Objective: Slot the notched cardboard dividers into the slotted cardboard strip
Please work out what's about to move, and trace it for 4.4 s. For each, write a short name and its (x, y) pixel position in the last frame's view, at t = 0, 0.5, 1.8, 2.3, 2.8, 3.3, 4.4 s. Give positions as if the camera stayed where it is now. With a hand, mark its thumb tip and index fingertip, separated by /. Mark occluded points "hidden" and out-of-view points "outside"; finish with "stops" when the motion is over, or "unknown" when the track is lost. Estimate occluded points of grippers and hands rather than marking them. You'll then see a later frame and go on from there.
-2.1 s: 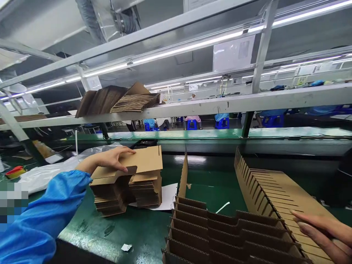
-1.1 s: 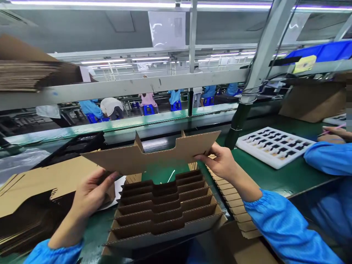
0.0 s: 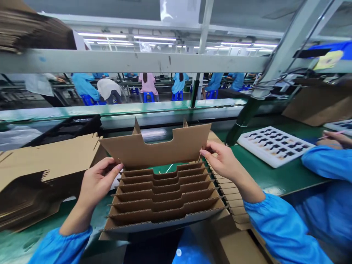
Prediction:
notched cardboard divider: (158, 153) (161, 158) (166, 167) stops
notched cardboard divider: (41, 160) (41, 160) (41, 160) (43, 157) (94, 137) (162, 140) (171, 146)
left hand: (123, 165)/(121, 163) (121, 166)/(119, 160) (92, 162)/(84, 144) (85, 170)/(97, 146) (152, 148)/(156, 149) (94, 155)/(68, 129) (122, 151)/(120, 150)
right hand: (201, 150)/(201, 153) (202, 155)/(200, 158) (202, 150)/(196, 152) (195, 139)/(188, 137) (187, 153)/(180, 138) (207, 136)/(199, 135) unknown

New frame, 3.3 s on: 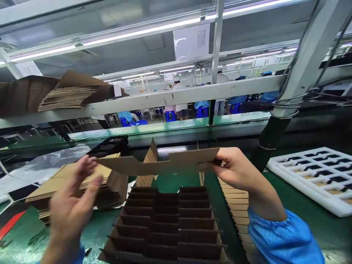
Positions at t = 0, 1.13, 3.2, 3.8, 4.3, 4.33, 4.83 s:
notched cardboard divider: (159, 166) (177, 168) (169, 176) stops
left hand: (104, 177)/(93, 156) (132, 172)/(131, 170) (132, 174)/(132, 161) (134, 172)/(132, 157) (135, 176)/(132, 158) stops

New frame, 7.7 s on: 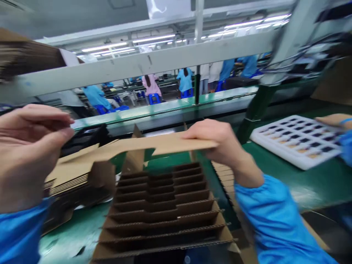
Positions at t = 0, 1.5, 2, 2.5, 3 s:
notched cardboard divider: (140, 144) (151, 156) (152, 155) (159, 160) (166, 165)

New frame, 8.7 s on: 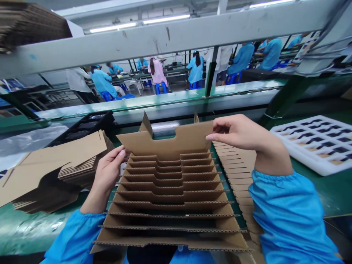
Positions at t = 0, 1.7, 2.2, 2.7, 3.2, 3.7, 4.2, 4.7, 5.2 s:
notched cardboard divider: (165, 146) (169, 159) (169, 159) (169, 159) (169, 159) (169, 159) (169, 159) hidden hidden
notched cardboard divider: (55, 159) (48, 156) (71, 140) (163, 125) (162, 130) (161, 135) (165, 142) (167, 146) (168, 155)
left hand: (129, 150)/(128, 146) (108, 153)/(101, 140) (131, 158)/(137, 158) (82, 140)/(63, 122) (127, 141)/(129, 137) (131, 147)/(132, 144) (130, 148)/(123, 136) (128, 146)/(125, 133) (127, 148)/(136, 147)

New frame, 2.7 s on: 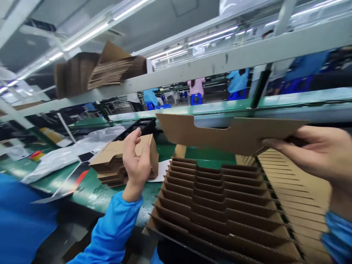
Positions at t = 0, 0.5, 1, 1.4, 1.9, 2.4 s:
notched cardboard divider: (215, 138) (210, 142) (205, 146) (209, 153) (211, 157) (211, 166)
left hand: (150, 140)/(142, 127) (173, 146)/(174, 143) (174, 152)/(173, 150) (174, 152)/(167, 141) (173, 151)/(170, 139) (173, 152)/(177, 153)
right hand: (265, 142)/(263, 137) (259, 140)/(262, 141) (255, 142)/(261, 143) (257, 156)/(274, 160) (260, 150)/(262, 153) (242, 160)/(256, 166)

